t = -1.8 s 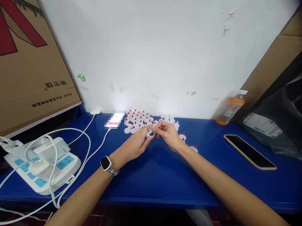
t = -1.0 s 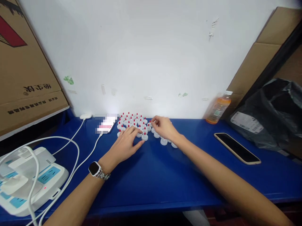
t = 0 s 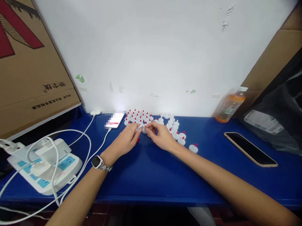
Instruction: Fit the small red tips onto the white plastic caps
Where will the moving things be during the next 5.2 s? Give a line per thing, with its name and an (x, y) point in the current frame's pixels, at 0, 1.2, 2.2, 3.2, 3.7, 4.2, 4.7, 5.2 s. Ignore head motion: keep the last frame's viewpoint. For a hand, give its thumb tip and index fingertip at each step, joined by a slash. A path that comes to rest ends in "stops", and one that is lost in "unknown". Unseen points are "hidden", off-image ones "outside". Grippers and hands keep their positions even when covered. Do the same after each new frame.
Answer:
white plastic cap: (140, 128) (145, 137) (147, 139) hidden hidden hidden hidden hidden
white plastic cap: hidden hidden hidden (140, 133) (130, 130) (139, 134) (141, 136) (145, 137)
left hand: (142, 130)/(141, 134) (149, 140)/(146, 140) (144, 133)/(143, 131) (146, 134)/(146, 132) (134, 130)/(133, 133) (143, 137)/(144, 133) (145, 139)/(146, 135) (150, 139)/(148, 140)
right hand: (146, 130)/(144, 130) (146, 128)/(151, 132) (148, 137)/(146, 137) (145, 128)/(144, 129) (136, 144)/(137, 143) (145, 130)/(145, 132) (145, 133)/(144, 135) (144, 131)/(150, 134)

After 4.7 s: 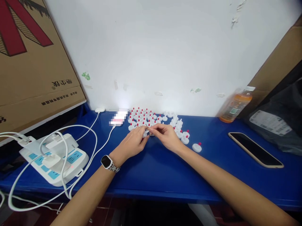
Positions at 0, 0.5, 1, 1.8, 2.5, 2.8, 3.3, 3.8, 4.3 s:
white plastic cap: (146, 133) (150, 134) (155, 136) hidden hidden hidden hidden hidden hidden
white plastic cap: hidden hidden hidden (164, 116) (137, 127) (147, 131) (149, 132) (154, 135) hidden
small red tip: hidden hidden hidden hidden (143, 134) (152, 123) (152, 124) (154, 128) hidden
left hand: (149, 137)/(151, 133) (154, 137)/(153, 138) (149, 131)/(149, 129) (150, 131)/(150, 129) (140, 129)/(139, 130) (151, 134)/(151, 129) (153, 135)/(154, 126) (149, 133)/(147, 121) (154, 153)/(149, 146)
right hand: (150, 130)/(149, 132) (150, 128)/(155, 131) (157, 133)/(156, 134) (166, 113)/(165, 115) (145, 138)/(145, 139) (152, 123)/(154, 125) (151, 125)/(154, 130) (156, 133)/(155, 133) (167, 123)/(163, 122)

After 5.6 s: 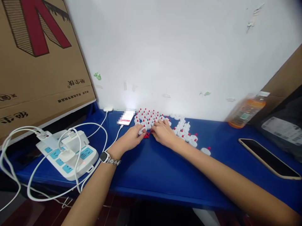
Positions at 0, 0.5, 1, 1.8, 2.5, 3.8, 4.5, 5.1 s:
white plastic cap: (142, 131) (154, 134) (155, 135) (163, 140) hidden hidden hidden hidden
white plastic cap: hidden (175, 115) (175, 115) (175, 115) (175, 115) (171, 114) (168, 115) (141, 130)
small red tip: hidden (158, 127) (158, 127) (163, 134) hidden hidden hidden hidden
left hand: (147, 132)/(145, 135) (158, 137)/(158, 127) (160, 138)/(161, 128) (158, 136)/(158, 121) (161, 133)/(162, 132) (169, 128)/(166, 131) (162, 123)/(161, 120) (145, 131)/(141, 136)
right hand: (153, 132)/(153, 133) (158, 127)/(157, 128) (158, 128)/(161, 130) (163, 136)/(166, 137) (181, 121)/(178, 122) (174, 112)/(175, 111) (168, 112)/(167, 113) (149, 137)/(149, 138)

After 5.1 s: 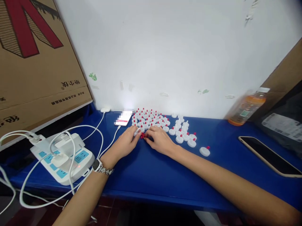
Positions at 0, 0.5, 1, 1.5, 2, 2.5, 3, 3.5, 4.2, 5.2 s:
white plastic cap: (137, 131) (149, 136) (152, 140) (156, 140) (158, 134) hidden hidden hidden hidden hidden
white plastic cap: (174, 116) (174, 116) (174, 116) (174, 116) (174, 116) (174, 114) (173, 113) (147, 130) (148, 136) (152, 136)
small red tip: (144, 136) (155, 127) (156, 128) (157, 129) (157, 129) hidden hidden hidden hidden hidden
left hand: (141, 132)/(138, 137) (154, 139)/(154, 134) (157, 143)/(157, 135) (161, 147)/(159, 127) (140, 136)/(138, 139) (160, 134)/(156, 138) (164, 128)/(161, 132) (150, 134)/(151, 129) (151, 139)/(151, 137) (154, 139)/(155, 136)
right hand: (146, 138)/(146, 138) (156, 129)/(154, 127) (154, 133)/(159, 136) (157, 133)/(163, 137) (157, 132)/(157, 130) (176, 113)/(174, 116) (176, 111)/(174, 112) (154, 130)/(151, 127) (154, 127)/(155, 129) (156, 131)/(157, 137)

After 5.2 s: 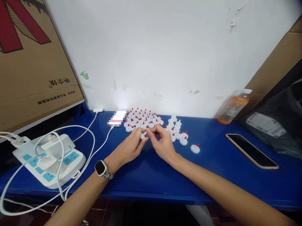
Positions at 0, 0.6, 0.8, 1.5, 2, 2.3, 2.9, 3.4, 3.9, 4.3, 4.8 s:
white plastic cap: (144, 136) (161, 138) (155, 133) hidden hidden hidden hidden hidden hidden hidden hidden
white plastic cap: hidden hidden hidden hidden (173, 122) (171, 119) (137, 134) (140, 140) (139, 141) (141, 141) (144, 144)
small red tip: (147, 129) (162, 132) hidden hidden hidden hidden hidden hidden hidden hidden hidden
left hand: (147, 139)/(147, 136) (148, 137)/(148, 127) (147, 137)/(147, 130) (154, 131)/(155, 130) (163, 130)/(162, 129) (160, 130)/(161, 125) (140, 137)/(142, 135) (142, 143)/(145, 140) (142, 143)/(144, 140) (145, 145)/(146, 133) (147, 148)/(145, 128)
right hand: (148, 131)/(149, 137) (164, 135)/(163, 137) (156, 130)/(154, 131) (165, 121)/(165, 122) (174, 120)/(173, 120) (172, 116)/(170, 117) (147, 139)/(145, 138) (150, 138)/(148, 136) (152, 138)/(151, 138) (148, 133)/(150, 136) (143, 137)/(146, 139)

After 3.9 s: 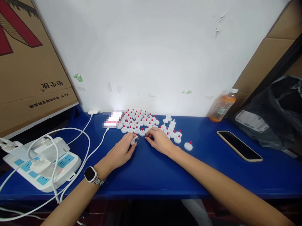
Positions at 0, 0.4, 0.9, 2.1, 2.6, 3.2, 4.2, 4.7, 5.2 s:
white plastic cap: (134, 141) (137, 141) (138, 143) (142, 132) hidden hidden hidden hidden hidden
white plastic cap: hidden hidden hidden hidden (167, 119) (162, 126) (125, 138) (116, 141) (133, 141)
small red tip: (146, 136) (143, 133) hidden (142, 128) hidden hidden hidden hidden hidden
small red tip: hidden hidden hidden hidden hidden hidden hidden (128, 152) (143, 147)
left hand: (137, 143)/(139, 139) (140, 144)/(141, 133) (142, 147)/(140, 128) (137, 139)/(135, 127) (159, 129)/(160, 130) (155, 130)/(156, 132) (127, 140)/(127, 140) (120, 144)/(120, 144) (137, 143)/(136, 144)
right hand: (147, 137)/(146, 138) (143, 133)/(145, 135) (138, 137)/(140, 138) (141, 125)/(141, 123) (170, 119)/(169, 121) (164, 123)/(162, 122) (133, 138)/(134, 137) (128, 154)/(129, 153) (144, 147)/(143, 146)

